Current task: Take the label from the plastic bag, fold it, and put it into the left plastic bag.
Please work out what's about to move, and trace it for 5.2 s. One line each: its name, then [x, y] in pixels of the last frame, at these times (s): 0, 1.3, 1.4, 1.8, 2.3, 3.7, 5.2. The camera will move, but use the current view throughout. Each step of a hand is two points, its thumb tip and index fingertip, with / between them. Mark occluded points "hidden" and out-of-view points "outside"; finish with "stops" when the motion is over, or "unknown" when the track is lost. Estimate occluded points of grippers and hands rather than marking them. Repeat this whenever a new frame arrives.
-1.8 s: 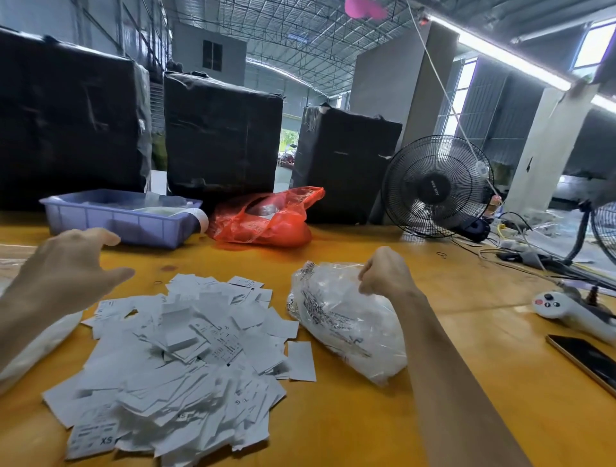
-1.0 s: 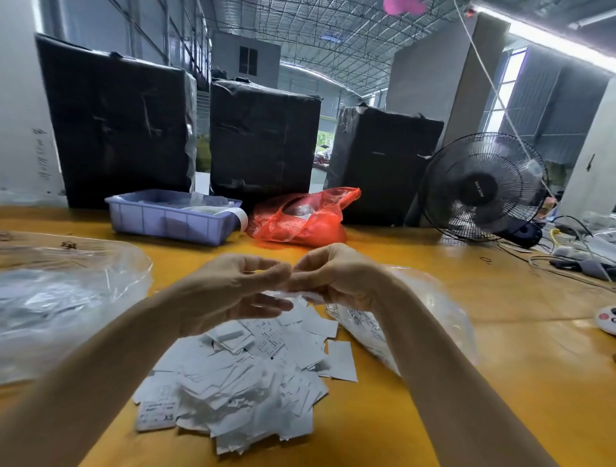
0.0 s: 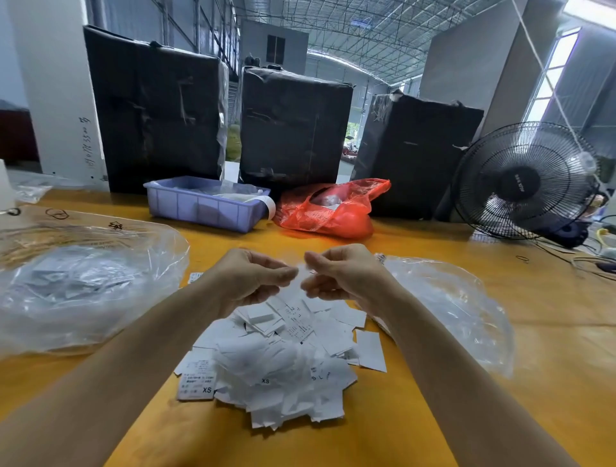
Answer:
small clear plastic pouch: [299, 280] [275, 244] [282, 255] [294, 277] [279, 275] [276, 252] [292, 267]
white printed size label: hidden hidden hidden hidden hidden [306, 268] [318, 256]
left hand: [299, 276]/[295, 276] [296, 255]/[286, 250] [295, 267]/[287, 252] [294, 293]/[289, 290] [286, 293]/[283, 274] [289, 255]/[283, 255] [304, 270]/[307, 267]
right hand: [299, 259]/[305, 271] [284, 270]/[287, 271] [293, 265]/[296, 261] [303, 278]/[305, 272] [332, 324]/[338, 313] [313, 265]/[315, 265] [308, 259]/[313, 251]

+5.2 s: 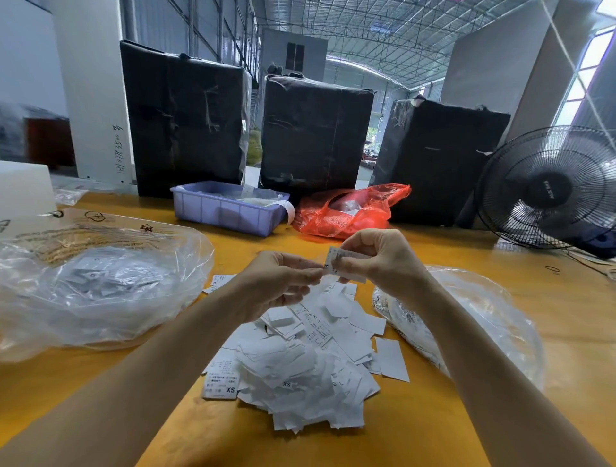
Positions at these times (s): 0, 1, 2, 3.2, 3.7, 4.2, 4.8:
left hand: [325, 275]/[328, 272] [327, 268]/[324, 272] [320, 259]/[322, 265] [324, 269]/[312, 258] stops
right hand: [330, 264]/[335, 256] [334, 250]/[343, 249] [330, 254]/[340, 253] [333, 248]/[342, 249] [328, 251]/[336, 250] [325, 255]/[332, 254] [322, 255]/[332, 258]

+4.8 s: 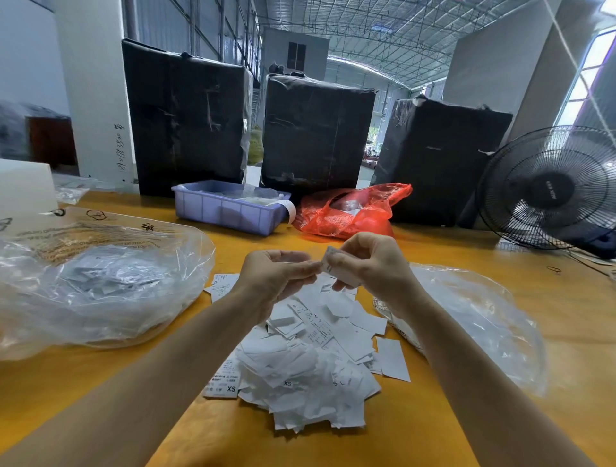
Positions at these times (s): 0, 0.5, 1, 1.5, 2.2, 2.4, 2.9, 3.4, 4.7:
small clear plastic pouch: [312, 263] [312, 262] [312, 263] [307, 276] [307, 271] [307, 268] [306, 269] [306, 272] [310, 279]
white printed size label: [339, 266] [338, 254] [332, 262] [325, 275] [329, 271] [330, 269] [324, 274] [323, 278] [311, 279]
left hand: [325, 265]/[312, 256] [326, 264]/[313, 257] [322, 265]/[312, 259] [322, 284]/[311, 273] [317, 277]/[307, 268] [317, 275]/[306, 265] [316, 269]/[308, 261] [314, 272]/[305, 263] [306, 259]/[303, 268]
right hand: [324, 255]/[334, 257] [332, 247]/[340, 248] [326, 258]/[336, 256] [322, 272]/[331, 272] [328, 264]/[332, 262] [331, 263]/[335, 262] [316, 267]/[326, 269] [316, 277]/[315, 275] [324, 273]/[320, 250]

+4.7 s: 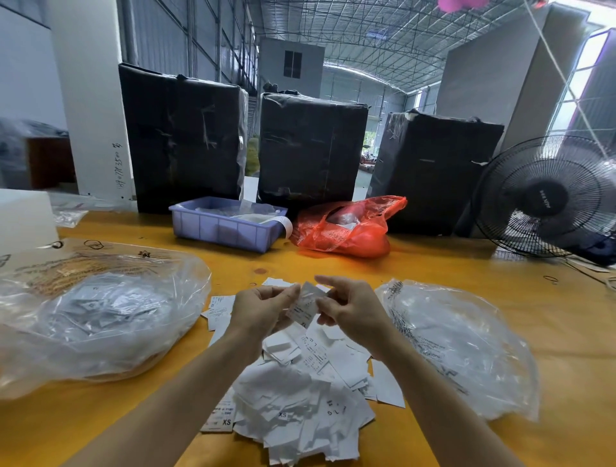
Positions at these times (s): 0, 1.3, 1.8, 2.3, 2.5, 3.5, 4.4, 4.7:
small clear plastic pouch: [304, 304] [262, 294] hidden hidden hidden hidden hidden hidden
white printed size label: [305, 304] [263, 295] hidden hidden hidden hidden hidden hidden
small clear plastic pouch: hidden hidden hidden hidden [422, 296] [323, 312] [296, 299] [281, 294]
left hand: [300, 284]/[298, 294] [266, 286]/[262, 286] [105, 263]/[95, 257] [217, 265]/[204, 244] [256, 270]/[242, 246] [327, 314]/[327, 320] [315, 322]/[308, 293] [293, 309]/[287, 301]
right hand: [318, 298]/[314, 274] [338, 288]/[336, 284] [429, 331]/[439, 324] [440, 318]/[444, 318] [415, 287]/[424, 293] [325, 315]/[329, 318] [307, 305]/[303, 300] [323, 320]/[332, 303]

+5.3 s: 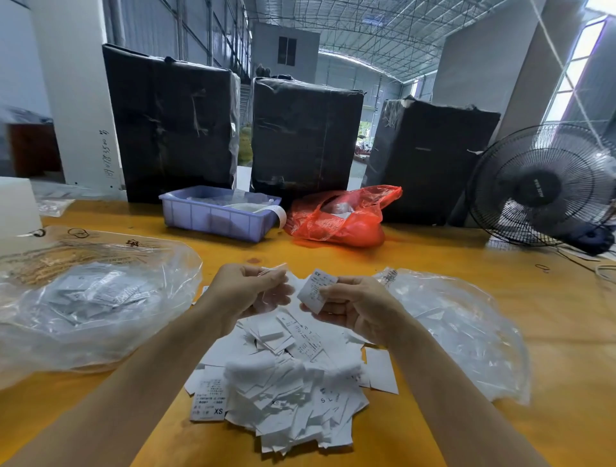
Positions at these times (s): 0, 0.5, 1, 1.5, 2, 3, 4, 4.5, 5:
small clear plastic pouch: [275, 283] [287, 283] [292, 285] [294, 282] [293, 281] [290, 281] [307, 291] [298, 289] [297, 290]
white printed size label: [318, 290] [327, 274] [324, 276] [324, 277] [325, 281] [322, 283] [312, 288] [300, 288] [298, 290]
left hand: [288, 271]/[288, 282] [294, 278]/[294, 277] [303, 283]/[304, 284] [305, 281]/[304, 284] [301, 287]/[300, 278] [304, 288]/[297, 277] [302, 275]/[299, 282] [300, 270]/[296, 278] [302, 265]/[296, 270]
right hand: [317, 292]/[311, 289] [322, 270]/[317, 266] [317, 269]/[315, 274] [319, 270]/[318, 275] [320, 274]/[317, 279] [317, 277]/[315, 283] [306, 291]/[314, 267] [296, 289]/[315, 256] [277, 304]/[301, 244]

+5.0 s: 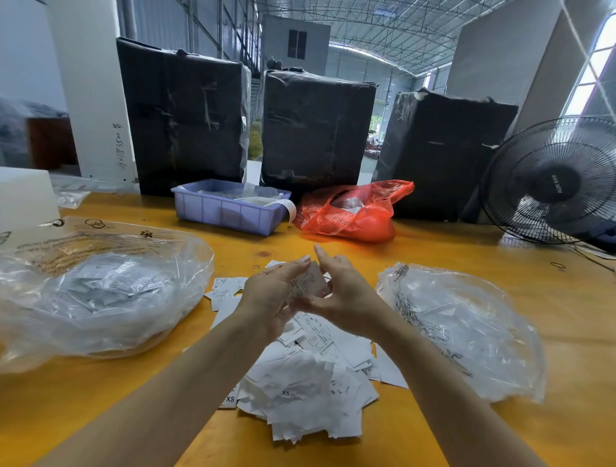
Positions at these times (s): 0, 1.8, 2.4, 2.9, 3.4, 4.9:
small clear plastic pouch: hidden hidden hidden [466, 302] [415, 275] [297, 277]

